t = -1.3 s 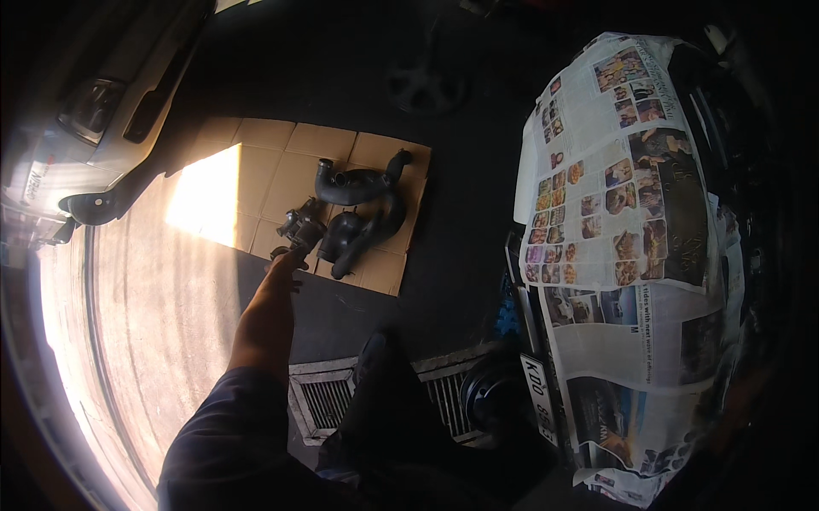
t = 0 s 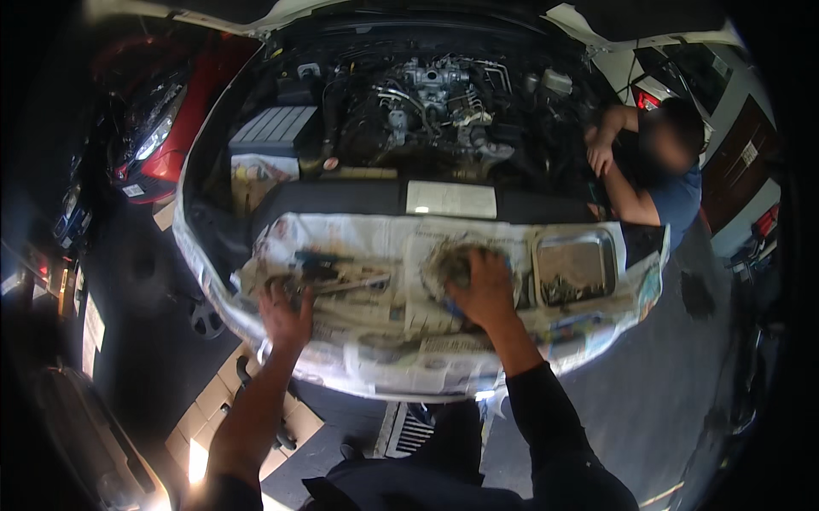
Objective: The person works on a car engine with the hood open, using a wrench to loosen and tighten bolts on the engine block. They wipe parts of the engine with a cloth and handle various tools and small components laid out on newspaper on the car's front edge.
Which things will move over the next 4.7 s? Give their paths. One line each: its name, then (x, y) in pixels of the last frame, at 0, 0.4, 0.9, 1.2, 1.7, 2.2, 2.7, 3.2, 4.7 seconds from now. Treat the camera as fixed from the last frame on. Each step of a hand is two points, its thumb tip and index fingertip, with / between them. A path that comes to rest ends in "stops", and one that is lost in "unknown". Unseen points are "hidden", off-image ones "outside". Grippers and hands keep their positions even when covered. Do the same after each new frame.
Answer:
dirty dark cloth rag: (454, 268) (437, 260) (404, 255) (388, 255) (437, 247) (371, 235) (437, 240) stops
left hand: (301, 298)/(282, 282) (299, 307)/(286, 292) (316, 290)/(309, 272) (417, 269)/(403, 237) (452, 263)/(427, 243) (373, 249)/(360, 224) (436, 156)/(429, 143) (463, 146)/(455, 152) (467, 161)/(463, 161)
right hand: (456, 288)/(467, 264) (451, 244)/(455, 245) (400, 236)/(391, 236) (379, 227)/(378, 244) (428, 222)/(410, 250) (430, 183)/(423, 197) (440, 180)/(448, 183) (459, 139)/(465, 141) (439, 59)/(449, 56)

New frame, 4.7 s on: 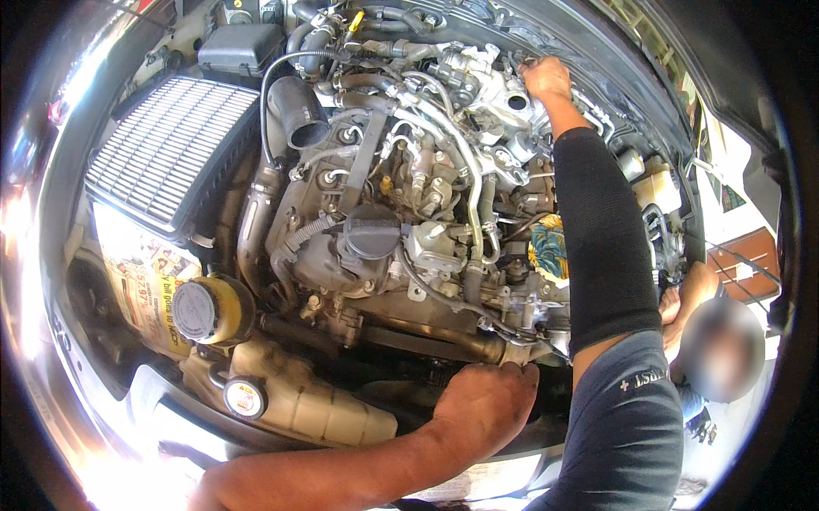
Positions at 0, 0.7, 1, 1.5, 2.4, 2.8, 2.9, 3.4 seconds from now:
small metal wrench: (526, 64) (521, 67) (560, 116) (525, 68) (526, 71) (524, 72) (523, 73) (550, 97)
right hand: (519, 67)/(535, 68) (519, 62)/(521, 58) (549, 108)/(550, 101) (515, 60)/(525, 78) (516, 62)/(521, 66) (515, 63)/(520, 65) (516, 64)/(520, 66) (538, 101)/(546, 93)

